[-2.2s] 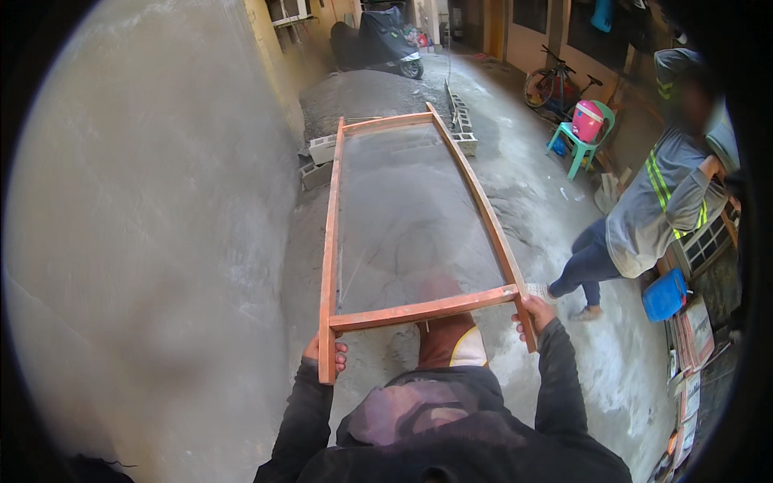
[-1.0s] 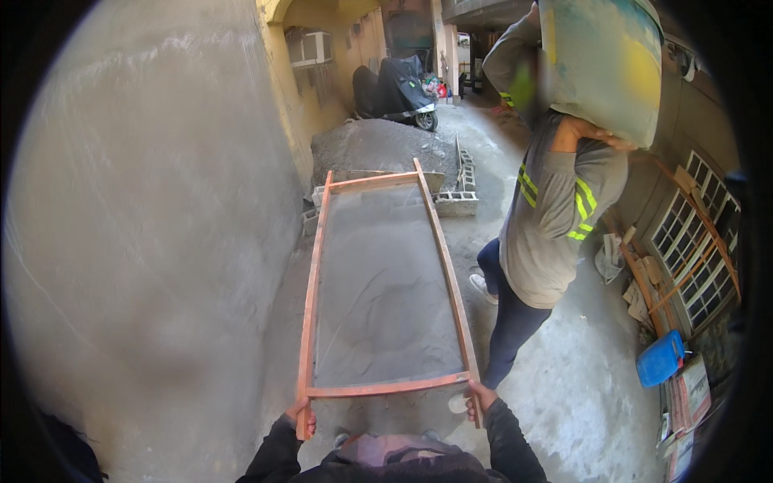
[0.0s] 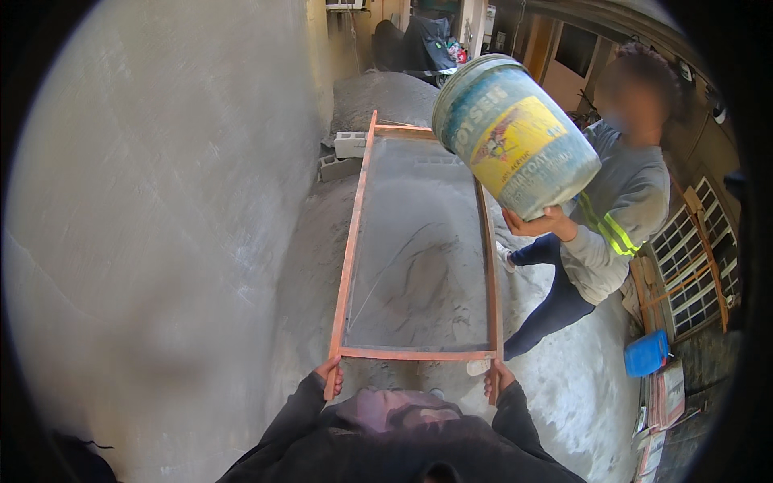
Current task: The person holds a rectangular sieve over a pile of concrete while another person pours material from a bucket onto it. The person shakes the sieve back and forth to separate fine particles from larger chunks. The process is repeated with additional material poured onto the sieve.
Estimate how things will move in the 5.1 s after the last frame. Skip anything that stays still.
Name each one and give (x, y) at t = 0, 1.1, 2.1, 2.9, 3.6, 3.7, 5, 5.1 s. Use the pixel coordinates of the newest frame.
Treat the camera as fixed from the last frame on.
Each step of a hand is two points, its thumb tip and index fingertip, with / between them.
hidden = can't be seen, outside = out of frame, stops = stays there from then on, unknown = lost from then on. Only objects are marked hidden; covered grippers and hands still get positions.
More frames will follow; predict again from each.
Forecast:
rectangular wooden-framed mesh sieve: (422, 227) (425, 215) (419, 212) (428, 230) (421, 234) (421, 236) (428, 234) (429, 230)
left hand: (337, 357)/(339, 374) (346, 355)/(350, 376) (336, 346)/(341, 366) (342, 364)/(345, 383) (337, 363)/(342, 381) (338, 364)/(342, 382) (325, 376)/(332, 390) (324, 375)/(333, 389)
right hand: (498, 360)/(489, 375) (522, 337)/(513, 357) (513, 337)/(502, 358) (512, 356)/(503, 374) (506, 354)/(498, 373) (506, 354)/(497, 373) (504, 380)/(489, 400) (504, 379)/(490, 400)

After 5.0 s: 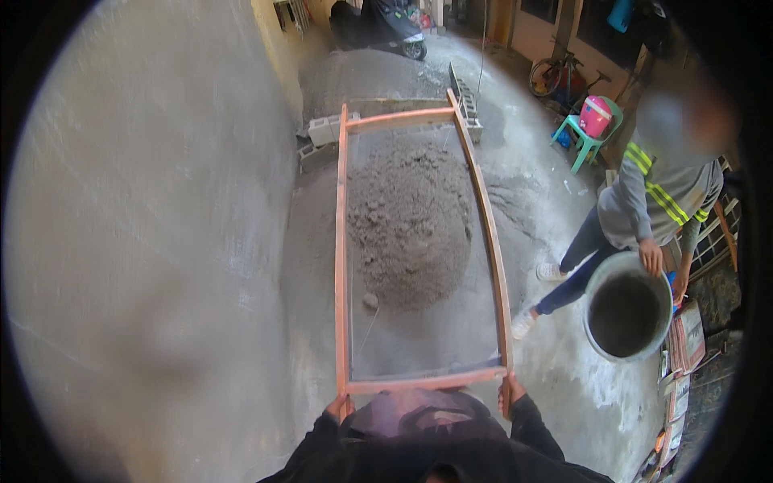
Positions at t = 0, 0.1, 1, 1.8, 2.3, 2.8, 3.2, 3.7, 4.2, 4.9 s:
rectangular wooden-framed mesh sieve: (415, 233) (416, 229) (420, 242) (426, 235) (428, 189) (420, 208) (418, 199) (415, 188) (426, 241) (426, 230)
left hand: (341, 393)/(351, 405) (340, 392)/(351, 403) (353, 403)/(367, 414) (362, 398)/(376, 416) (340, 309)/(348, 335) (354, 357)/(366, 380) (343, 340)/(354, 361) (335, 315)/(347, 339) (361, 403)/(378, 418) (354, 390)/(369, 406)
right hand: (514, 372)/(502, 391) (514, 371)/(502, 391) (528, 362)/(517, 383) (532, 359)/(520, 379) (532, 282)/(524, 309) (531, 321)/(523, 342) (527, 304)/(520, 327) (523, 281)/(515, 306) (536, 359)/(522, 373) (532, 351)/(521, 371)

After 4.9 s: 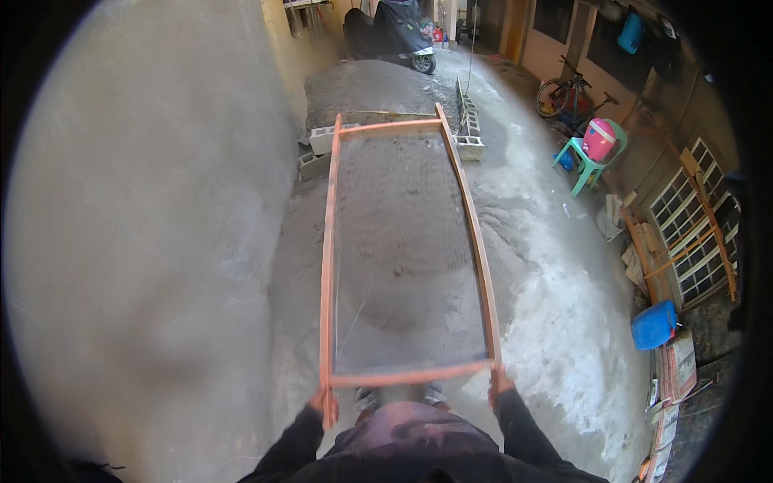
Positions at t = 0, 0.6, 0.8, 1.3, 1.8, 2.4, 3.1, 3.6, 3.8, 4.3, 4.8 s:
rectangular wooden-framed mesh sieve: (401, 232) (398, 205) (399, 236) (396, 184) (395, 193) (401, 239) (398, 232) (394, 168) (396, 210) (393, 163) (396, 235)
left hand: (317, 382)/(331, 400) (304, 330)/(315, 354) (316, 392)/(331, 407) (302, 297)/(312, 323) (311, 320)/(322, 345) (321, 386)/(337, 406) (318, 388)/(330, 407) (304, 270)/(309, 297) (311, 352)/(322, 373) (301, 260)/(305, 287) (317, 383)/(329, 402)
right hand: (503, 362)/(491, 382) (501, 318)/(491, 342) (503, 373)/(489, 392) (497, 289)/(490, 316) (500, 308)/(491, 335) (504, 365)/(494, 386) (500, 368)/(489, 386) (496, 258)/(492, 286) (497, 338)/(487, 358) (494, 256)/(492, 284) (495, 370)/(484, 389)

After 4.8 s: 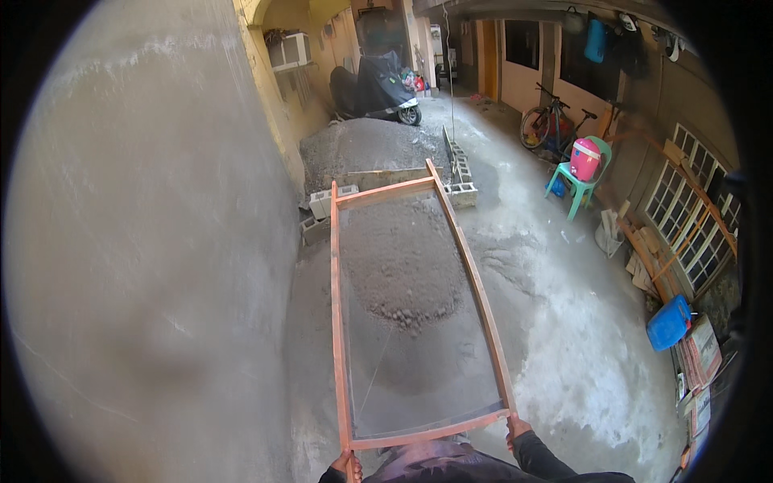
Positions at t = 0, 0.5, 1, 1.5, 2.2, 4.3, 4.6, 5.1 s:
rectangular wooden-framed mesh sieve: (402, 293) (394, 246) (394, 246) (403, 290) (401, 272) (392, 235) (402, 279) (391, 237)
left hand: (340, 439)/(353, 456) (322, 365)/(332, 383) (324, 363)/(336, 383) (342, 439)/(357, 454) (333, 410)/(344, 426) (311, 331)/(322, 355) (334, 424)/(346, 435) (316, 337)/(324, 361)
right hand: (513, 406)/(505, 425) (493, 339)/(493, 365) (499, 332)/(495, 361) (519, 399)/(505, 412) (508, 378)/(500, 398) (503, 302)/(501, 327) (511, 387)/(504, 406) (495, 310)/(497, 334)

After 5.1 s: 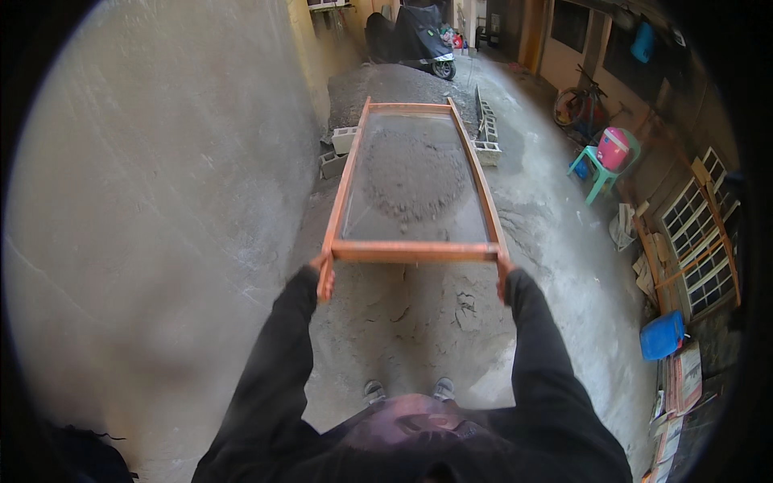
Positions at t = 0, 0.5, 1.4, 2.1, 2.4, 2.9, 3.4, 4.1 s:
rectangular wooden-framed mesh sieve: (413, 167) (419, 237) (416, 231) (415, 222) (413, 184) (418, 220) (411, 164) (408, 169)
left hand: (324, 257)/(328, 282) (339, 388)/(350, 399) (340, 379)/(352, 394) (331, 366)/(346, 385) (329, 294)/(337, 320) (331, 360)/(344, 380) (323, 245)/(327, 272) (326, 267)/(331, 293)
right hand: (504, 258)/(501, 283) (511, 376)/(496, 390) (508, 363)/(497, 382) (509, 354)/(496, 372) (509, 292)/(500, 318) (510, 351)/(499, 368) (508, 251)/(503, 278) (506, 267)/(500, 292)

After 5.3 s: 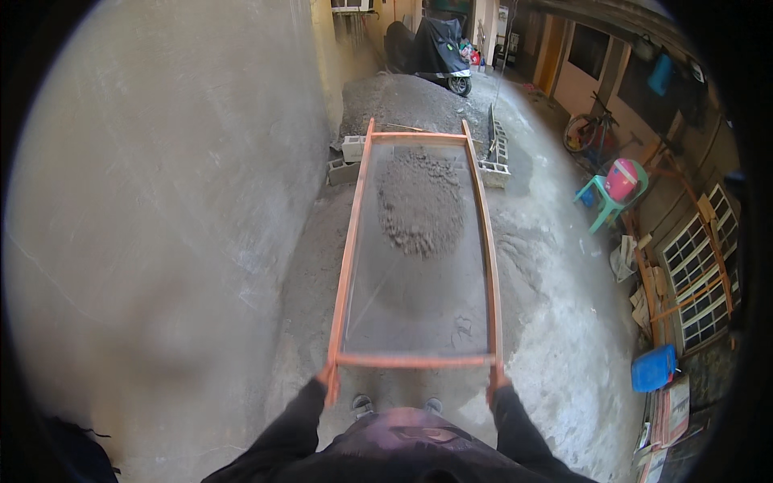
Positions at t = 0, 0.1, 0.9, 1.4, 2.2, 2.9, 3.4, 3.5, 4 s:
rectangular wooden-framed mesh sieve: (419, 231) (420, 252) (422, 248) (427, 192) (424, 188) (420, 197) (422, 251) (422, 252) (423, 206)
left hand: (327, 358)/(337, 378) (329, 395)/(341, 410) (327, 385)/(338, 402) (327, 269)/(329, 296) (324, 258)/(326, 286) (324, 290)/(330, 315) (324, 391)/(338, 408) (327, 391)/(340, 408) (322, 301)/(329, 326)
right hand: (503, 362)/(490, 379) (503, 393)/(488, 405) (503, 387)/(491, 401) (517, 288)/(509, 312) (515, 287)/(504, 313) (508, 302)/(496, 326) (503, 392)/(489, 403) (505, 391)/(490, 404) (513, 314)/(503, 335)

